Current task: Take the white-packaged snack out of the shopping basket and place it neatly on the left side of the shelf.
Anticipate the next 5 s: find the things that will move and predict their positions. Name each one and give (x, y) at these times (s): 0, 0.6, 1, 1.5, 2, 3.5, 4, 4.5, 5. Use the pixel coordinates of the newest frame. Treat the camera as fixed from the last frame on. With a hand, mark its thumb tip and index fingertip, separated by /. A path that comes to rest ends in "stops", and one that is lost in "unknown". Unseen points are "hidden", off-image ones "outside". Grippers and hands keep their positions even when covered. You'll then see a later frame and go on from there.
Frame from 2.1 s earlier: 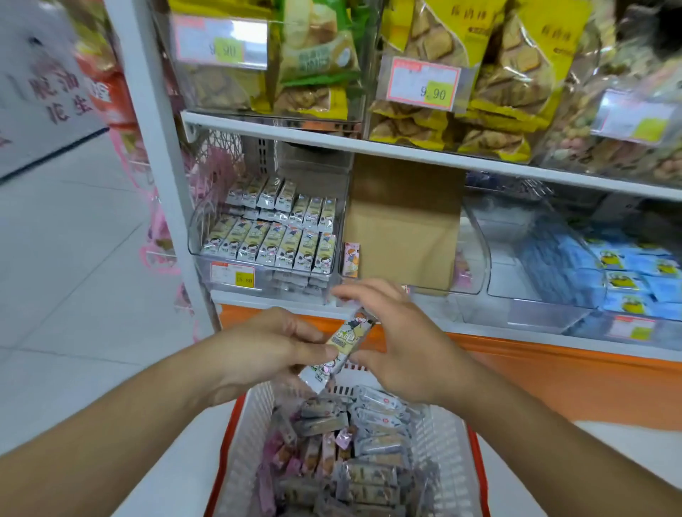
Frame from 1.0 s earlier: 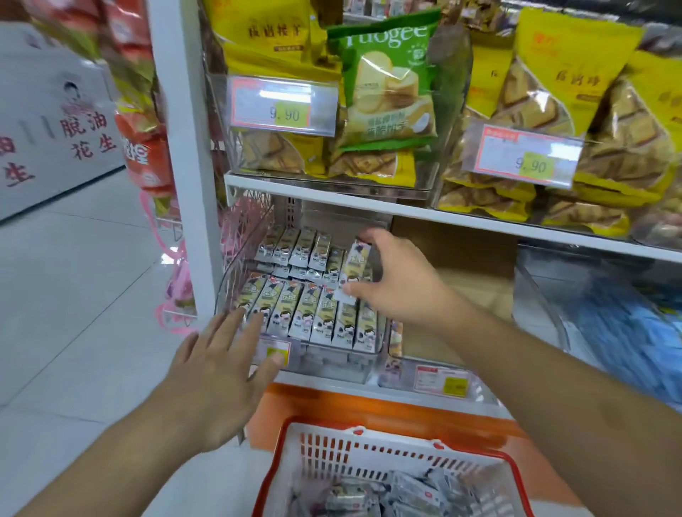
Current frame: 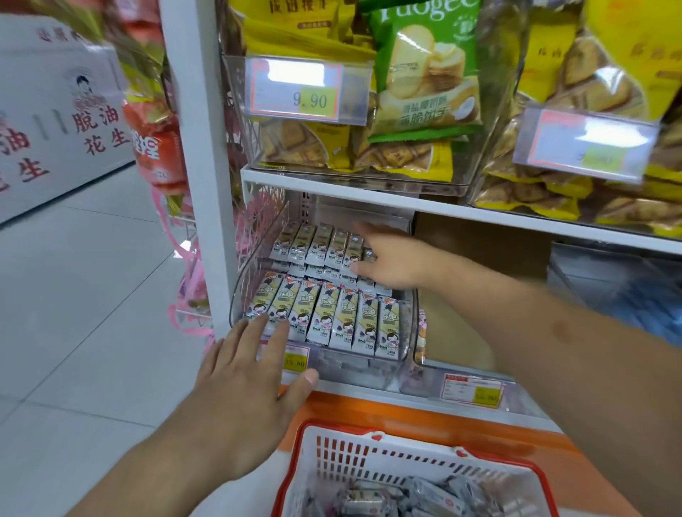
white snack bar packet: hidden hidden hidden outside (456, 513) (384, 341) (377, 258) stops
left hand: (312, 364)/(287, 307) (349, 511)/(321, 448) outside/(309, 477) outside/(300, 491) outside (400, 391)/(393, 290) (400, 277)/(357, 253) (378, 276)/(371, 225) (398, 386)/(405, 367)
right hand: (351, 263)/(355, 222) outside outside outside outside/(433, 422) (435, 342)/(430, 298) (420, 364)/(420, 291) (421, 370)/(419, 294) (465, 424)/(445, 377)

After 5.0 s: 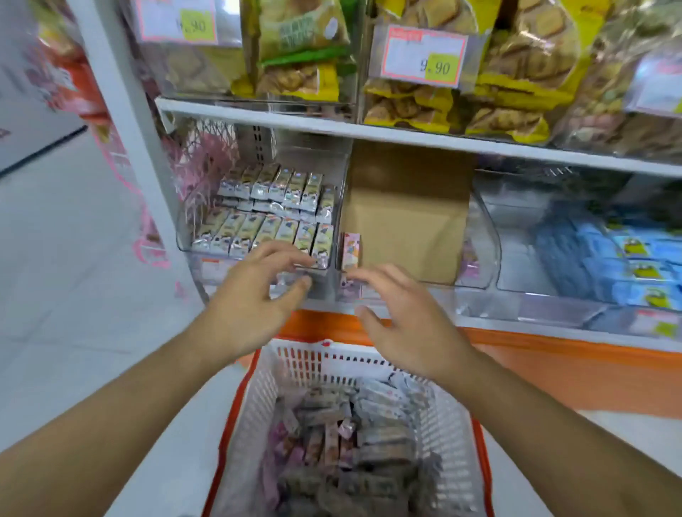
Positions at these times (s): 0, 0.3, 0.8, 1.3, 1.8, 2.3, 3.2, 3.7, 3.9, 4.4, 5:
white snack bar packet: hidden hidden (345, 512) (357, 486) (333, 393) (340, 330) (320, 191) stops
left hand: (305, 278)/(313, 265) (278, 423)/(262, 379) (286, 434)/(259, 390) (284, 423)/(257, 387) (320, 410)/(324, 374) (348, 379)/(341, 288) (326, 200)/(296, 199) (329, 205)/(331, 167) (327, 205)/(331, 163) (320, 193)/(315, 165) (272, 425)/(261, 383)
right hand: (362, 307)/(350, 274) (374, 423)/(363, 397) (367, 490)/(360, 486) (354, 485)/(356, 480) (337, 372)/(334, 335) (334, 313)/(337, 296) (331, 276)/(324, 215) (329, 284)/(321, 219) (326, 283)/(320, 216) (334, 286)/(328, 220) (340, 454)/(327, 412)

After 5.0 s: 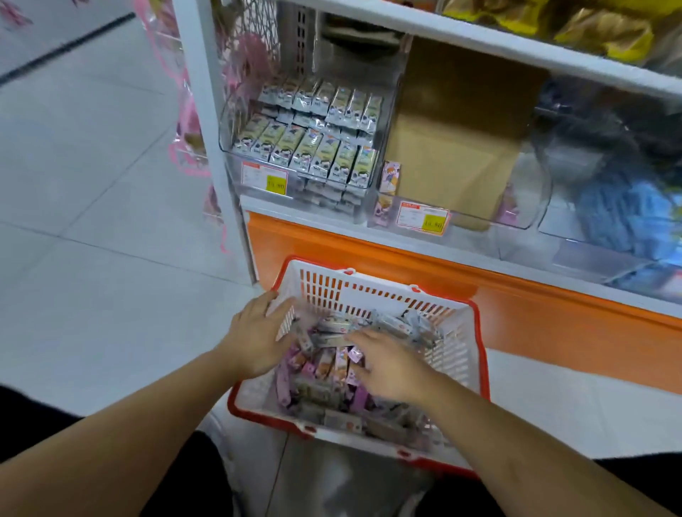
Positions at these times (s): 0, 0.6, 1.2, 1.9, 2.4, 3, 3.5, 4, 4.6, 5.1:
white snack bar packet: hidden (310, 386) (346, 299) (331, 219) (276, 120) (247, 118) stops
left hand: (298, 329)/(287, 295) (300, 326)/(283, 292) (332, 262)/(329, 273) (344, 210)/(330, 215) (239, 145)/(228, 106) (228, 139)/(225, 107) (270, 171)/(268, 186) (302, 322)/(279, 286) (307, 323)/(285, 287) (367, 252)/(362, 267)
right hand: (356, 363)/(347, 328) (328, 395)/(322, 384) (355, 265)/(353, 249) (319, 238)/(331, 174) (260, 126)/(285, 73) (230, 128)/(253, 85) (294, 169)/(294, 144) (343, 366)/(343, 364) (338, 409)/(336, 404) (368, 289)/(359, 223)

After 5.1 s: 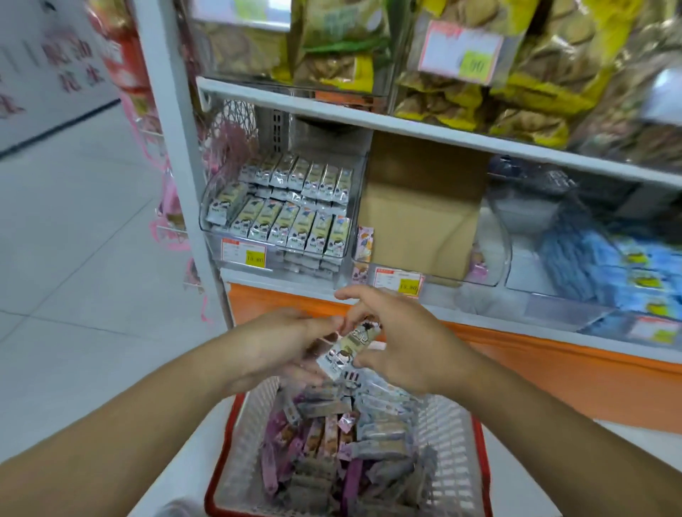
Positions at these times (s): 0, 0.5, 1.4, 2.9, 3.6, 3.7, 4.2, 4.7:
white snack bar packet: (348, 349) (341, 294) (246, 204) stops
white snack bar packet: hidden hidden hidden (309, 463) (323, 384) (333, 363) (325, 307) (290, 228)
left hand: (345, 324)/(343, 337) (342, 295)/(337, 294) (229, 231)/(219, 204) (283, 394)/(259, 355) (323, 353)/(309, 370) (337, 353)/(322, 367) (327, 312)/(319, 312) (251, 254)/(238, 219)
right hand: (349, 362)/(336, 295) (335, 318)/(343, 250) (229, 212)/(251, 170) (320, 470)/(312, 440) (353, 385)/(319, 341) (369, 364)/(327, 318) (314, 331)/(322, 262) (273, 242)/(296, 183)

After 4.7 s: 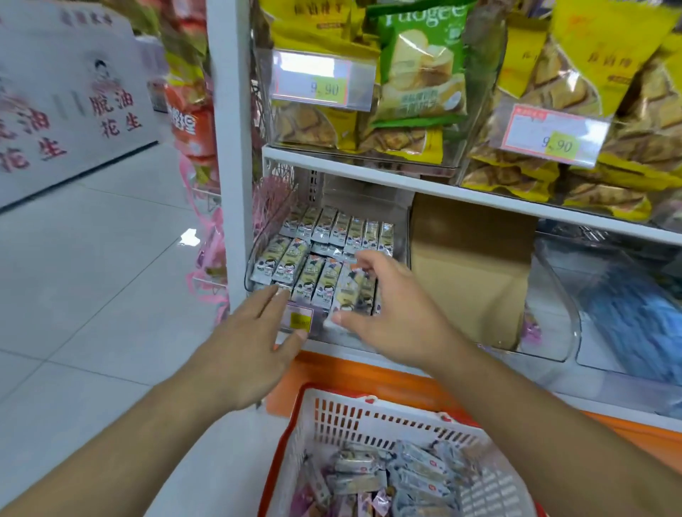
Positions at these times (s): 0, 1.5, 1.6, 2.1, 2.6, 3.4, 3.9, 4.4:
white snack bar packet: (346, 296) (309, 266) stops
white snack bar packet: hidden hidden hidden (347, 475) (364, 463) (390, 384) (365, 303) (328, 276)
left hand: (304, 325)/(288, 282) (322, 471)/(293, 417) (325, 473)/(293, 419) (328, 467)/(293, 419) (317, 452)/(292, 417) (410, 385)/(393, 384) (325, 308)/(322, 294) (315, 328)/(294, 281)
right hand: (330, 313)/(353, 249) (389, 494)/(386, 473) (381, 490)/(380, 465) (358, 488)/(360, 459) (378, 475)/(366, 422) (384, 416)/(396, 325) (350, 324)/(371, 260) (312, 285)/(336, 239)

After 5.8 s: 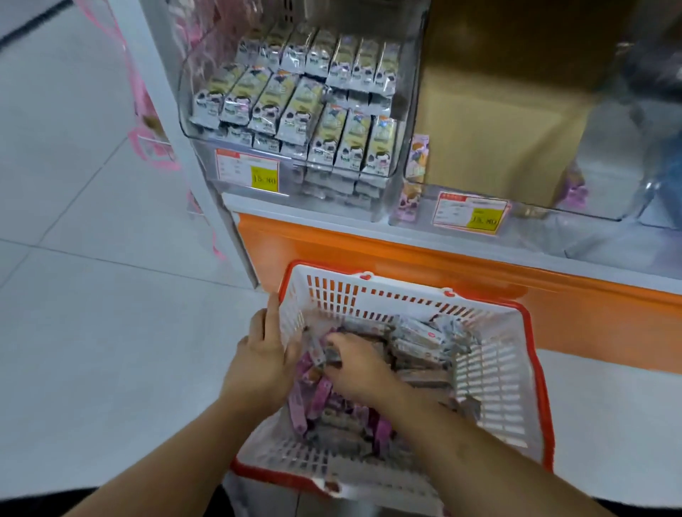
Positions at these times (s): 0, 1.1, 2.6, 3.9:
white snack bar packet: (317, 350) (373, 272) (332, 131) (321, 119)
left hand: (300, 329)/(273, 290) (325, 241)/(334, 271) (298, 192)/(266, 119) (300, 326)/(267, 293)
right hand: (320, 364)/(320, 343) (400, 303)/(392, 258) (308, 117)/(337, 37) (397, 360)/(403, 328)

